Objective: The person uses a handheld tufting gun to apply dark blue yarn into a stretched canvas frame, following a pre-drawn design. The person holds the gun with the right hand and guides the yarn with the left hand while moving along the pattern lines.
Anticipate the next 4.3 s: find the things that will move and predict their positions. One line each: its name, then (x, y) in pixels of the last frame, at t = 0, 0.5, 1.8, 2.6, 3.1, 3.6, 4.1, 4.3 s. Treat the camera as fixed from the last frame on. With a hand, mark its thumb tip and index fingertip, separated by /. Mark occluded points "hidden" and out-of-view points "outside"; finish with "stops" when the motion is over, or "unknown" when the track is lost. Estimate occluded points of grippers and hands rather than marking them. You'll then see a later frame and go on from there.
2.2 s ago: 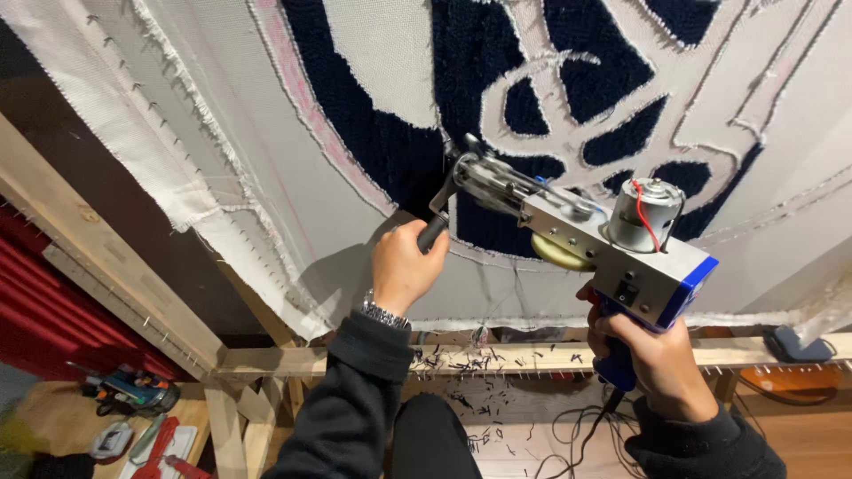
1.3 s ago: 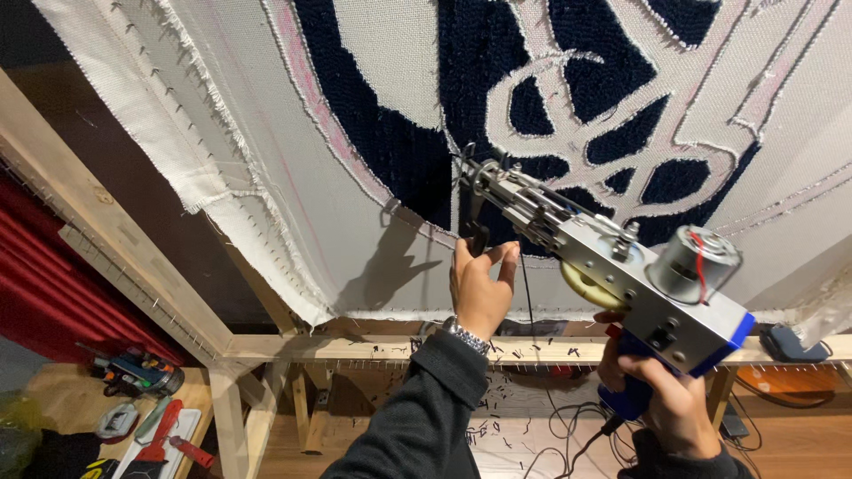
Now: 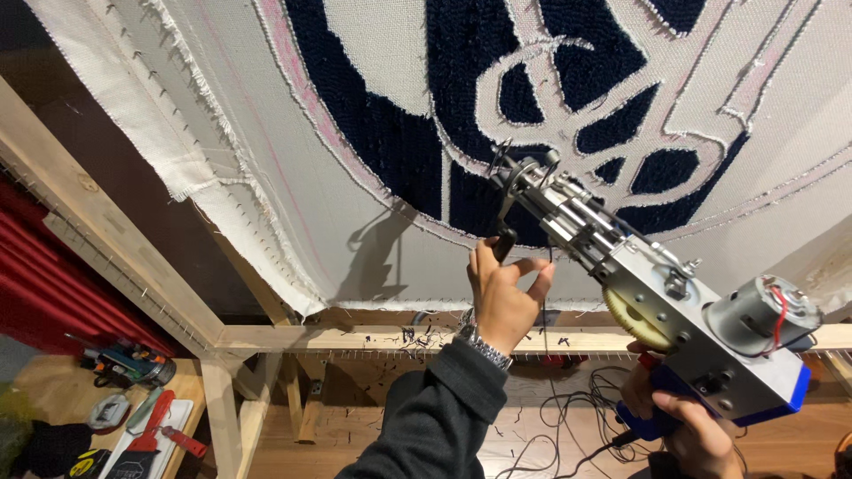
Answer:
silver and blue tufting gun: (666, 309) (607, 311) (574, 315) (557, 291) (548, 276) (556, 271) (561, 260) (564, 254)
left hand: (552, 270)/(548, 278) (516, 299)/(507, 302) (510, 317)/(479, 310) (478, 309)/(466, 295) (435, 280)/(424, 296) (434, 275)/(422, 293) (432, 261)/(415, 282) (431, 257)/(415, 278)
right hand: (665, 402)/(630, 356) (616, 396)/(627, 398) (587, 389)/(586, 386) (564, 363)/(565, 374) (554, 335)/(547, 333) (566, 338)/(570, 352) (570, 333)/(564, 329) (572, 327)/(562, 319)

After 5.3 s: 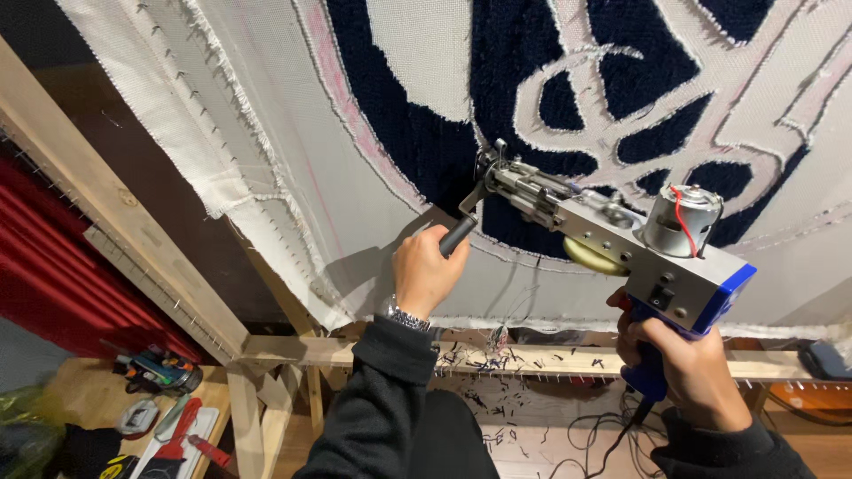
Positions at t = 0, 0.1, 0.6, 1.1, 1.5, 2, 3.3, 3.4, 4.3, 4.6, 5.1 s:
silver and blue tufting gun: (622, 249) (623, 247) (630, 239) (654, 277) (695, 326) (677, 338) (624, 334) (624, 333) (589, 298) (599, 297) (602, 295)
left hand: (464, 245)/(444, 267) (464, 243)/(445, 264) (465, 231)/(444, 256) (543, 279)/(547, 247) (562, 297)/(572, 305) (549, 315)/(563, 327) (522, 334)/(528, 348) (523, 334)/(528, 347) (499, 291)/(489, 302) (502, 289)/(479, 307) (503, 287)/(472, 301)
right hand: (631, 334)/(614, 316) (632, 330)/(615, 309) (636, 328)/(614, 306) (673, 376)/(640, 330) (724, 429)/(691, 396) (682, 412)/(699, 431) (647, 412)/(655, 427) (646, 412)/(638, 398) (602, 369)/(598, 357) (610, 361)/(591, 349) (612, 363)/(618, 383)

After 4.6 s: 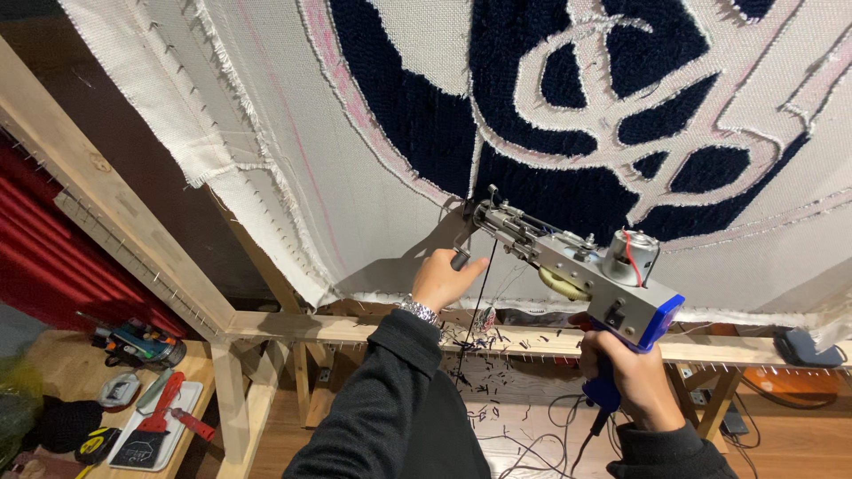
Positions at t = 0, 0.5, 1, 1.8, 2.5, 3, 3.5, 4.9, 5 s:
silver and blue tufting gun: (583, 277) (586, 275) (592, 266) (601, 250) (600, 248) (607, 239) (618, 226) (652, 312) (645, 314)
left hand: (487, 267)/(463, 284) (488, 265)/(456, 278) (488, 253)/(456, 270) (490, 236)/(455, 252) (490, 232)/(455, 248) (491, 222)/(451, 239) (495, 210)/(458, 231) (533, 296)/(544, 302) (534, 300)/(542, 305)
right hand: (591, 339)/(573, 328) (592, 341)/(597, 361) (597, 335)/(587, 330) (609, 325)/(597, 309) (606, 323)/(594, 310) (612, 320)/(597, 302) (620, 311)/(602, 292) (669, 403)/(644, 384) (660, 408)/(642, 396)

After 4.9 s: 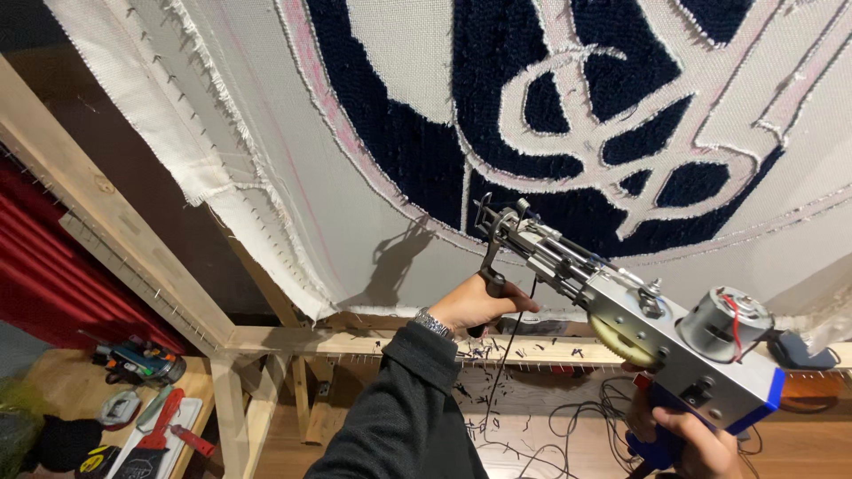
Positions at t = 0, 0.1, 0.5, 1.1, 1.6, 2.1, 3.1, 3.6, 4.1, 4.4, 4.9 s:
silver and blue tufting gun: (643, 325) (636, 326) (606, 331) (592, 328) (576, 305) (579, 292) (592, 273) (599, 261) (574, 275) (579, 262) (589, 256)
left hand: (528, 310)/(538, 315) (528, 314)/(536, 319) (514, 318)/(518, 309) (508, 316)/(510, 310) (493, 289)/(489, 291) (494, 276)/(466, 292) (500, 254)/(458, 268) (502, 241)/(449, 252) (488, 242)/(440, 249) (491, 236)/(459, 246) (492, 231)/(436, 235)
right hand: (662, 414)/(638, 395) (653, 419)/(635, 407) (622, 415)/(637, 428) (609, 408)/(614, 427) (583, 371)/(590, 395) (585, 354)/(598, 374) (597, 346)/(589, 341) (607, 337)/(595, 324) (577, 355)/(586, 333) (582, 334)/(572, 325) (591, 330)/(580, 315)

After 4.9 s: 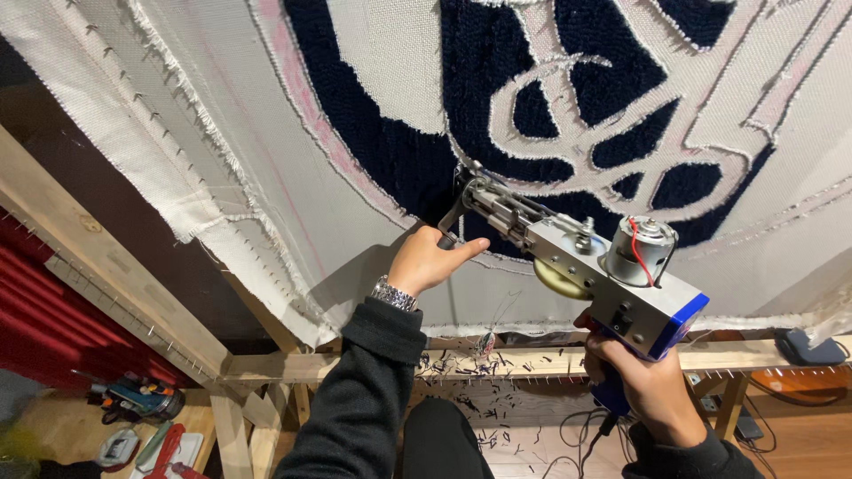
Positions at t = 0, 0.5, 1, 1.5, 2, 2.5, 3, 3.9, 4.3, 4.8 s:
silver and blue tufting gun: (588, 269) (596, 263) (603, 260) (645, 306) (667, 336) (669, 358) (652, 360) (608, 345) (604, 341) (598, 335)
left hand: (489, 248)/(432, 256) (491, 239)/(439, 251) (494, 237)/(453, 255) (539, 294)/(547, 296) (539, 326)/(552, 321) (548, 369)/(545, 370) (546, 364)/(547, 367) (517, 340)/(526, 337) (511, 336)/(519, 343) (514, 332)/(513, 333)
right hand: (596, 344)/(584, 329) (599, 340)/(589, 322) (604, 338)/(585, 312) (672, 408)/(663, 394) outside/(688, 440) (702, 476)/(698, 464) (685, 467)/(688, 456) (634, 430)/(608, 408) (623, 426)/(617, 421) (619, 418)/(594, 395)

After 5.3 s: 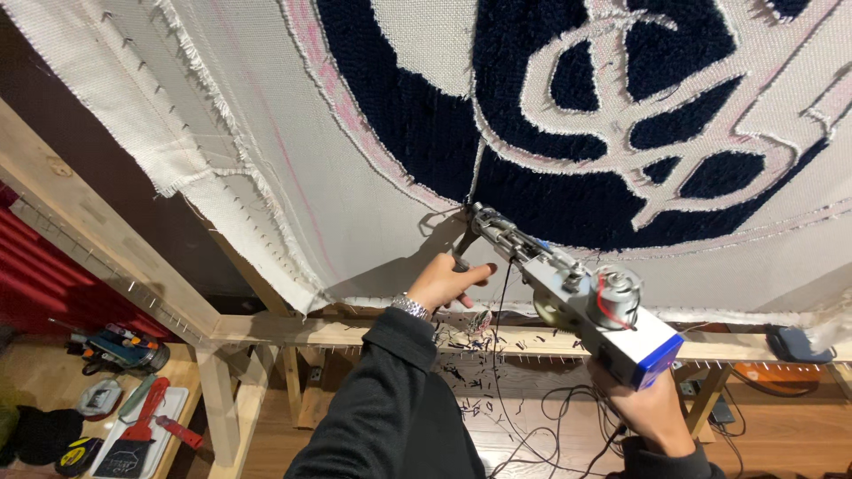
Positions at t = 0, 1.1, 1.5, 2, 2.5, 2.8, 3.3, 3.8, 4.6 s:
silver and blue tufting gun: (572, 301) (590, 297) (564, 310) (577, 307) (589, 295) (595, 287) (610, 273) (619, 256) (636, 247)
left hand: (495, 273)/(484, 295) (495, 274)/(448, 279) (468, 271)/(440, 284) (440, 280)/(426, 291) (440, 268)/(428, 280) (439, 261)/(431, 269) (439, 247)/(428, 257) (441, 231)/(429, 245) (462, 210)/(449, 224)
right hand: (594, 372)/(610, 331) (597, 363)/(586, 351) (568, 387)/(572, 386) (575, 383)/(566, 377) (589, 375)/(579, 363) (595, 369)/(589, 354) (610, 358)/(613, 370) (619, 341)/(606, 323) (630, 340)/(607, 298)

